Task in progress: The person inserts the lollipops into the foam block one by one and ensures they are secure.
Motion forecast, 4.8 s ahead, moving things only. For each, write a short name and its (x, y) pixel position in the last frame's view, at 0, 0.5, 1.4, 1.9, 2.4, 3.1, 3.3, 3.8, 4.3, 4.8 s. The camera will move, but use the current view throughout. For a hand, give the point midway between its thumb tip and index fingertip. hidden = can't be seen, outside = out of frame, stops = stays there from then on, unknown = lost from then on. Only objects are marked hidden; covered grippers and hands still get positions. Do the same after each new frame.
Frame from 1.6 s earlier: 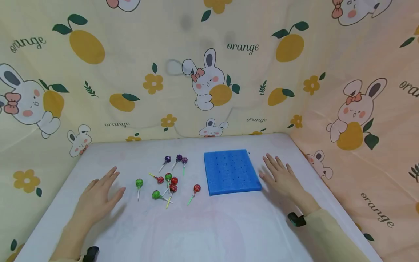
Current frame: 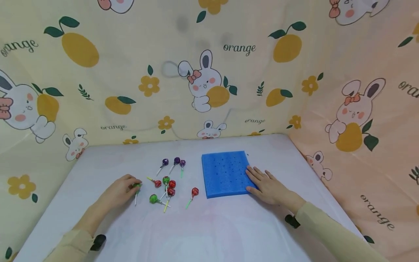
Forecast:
green lollipop: (137, 186) (137, 188) (144, 174) (162, 161) (183, 153) (201, 145) (205, 145) (211, 147) (211, 150) (213, 150)
left hand: (145, 186) (145, 187) (149, 170) (167, 157) (188, 149) (206, 142) (210, 142) (216, 144) (216, 148) (218, 148)

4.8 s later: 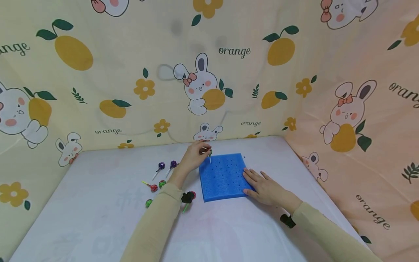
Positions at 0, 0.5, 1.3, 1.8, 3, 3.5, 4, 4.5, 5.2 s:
left hand: (215, 150) (215, 152) (216, 154) (215, 153) (184, 156) (170, 175) (168, 184) stops

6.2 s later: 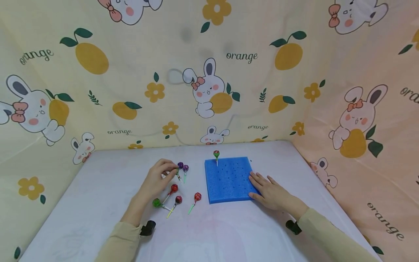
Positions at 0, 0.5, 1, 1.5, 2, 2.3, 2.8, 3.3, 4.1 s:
green lollipop: (176, 172) (191, 165) (205, 158) (218, 152) (222, 152) (223, 154) (223, 155) stops
left hand: (182, 170) (196, 163) (210, 155) (224, 149) (229, 149) (229, 151) (229, 151) (229, 152) (232, 155)

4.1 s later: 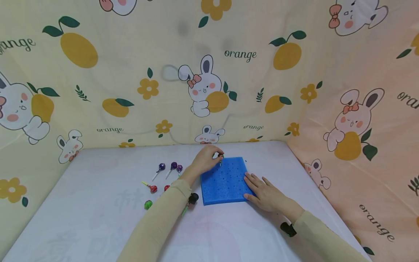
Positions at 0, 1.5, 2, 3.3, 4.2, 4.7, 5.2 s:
left hand: (227, 156) (216, 151) (196, 163) (156, 201) (156, 206) stops

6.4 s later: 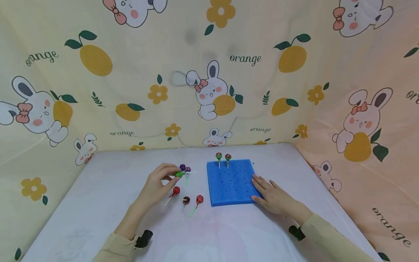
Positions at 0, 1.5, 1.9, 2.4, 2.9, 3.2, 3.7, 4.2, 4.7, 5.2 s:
green lollipop: (179, 174) (216, 152) (221, 147) (226, 147) (230, 149) (232, 153) (233, 154) (233, 155) stops
left hand: (184, 176) (220, 152) (226, 147) (232, 146) (236, 149) (237, 150) (238, 152) stops

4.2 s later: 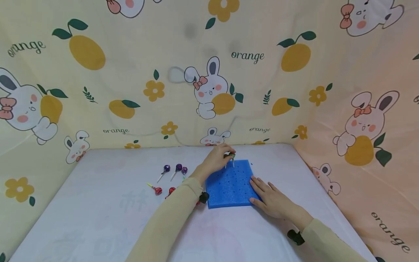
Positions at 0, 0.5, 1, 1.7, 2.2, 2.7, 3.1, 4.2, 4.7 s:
left hand: (238, 155) (238, 156) (238, 156) (237, 153) (230, 153) (209, 154) (190, 156) (173, 166) (173, 168)

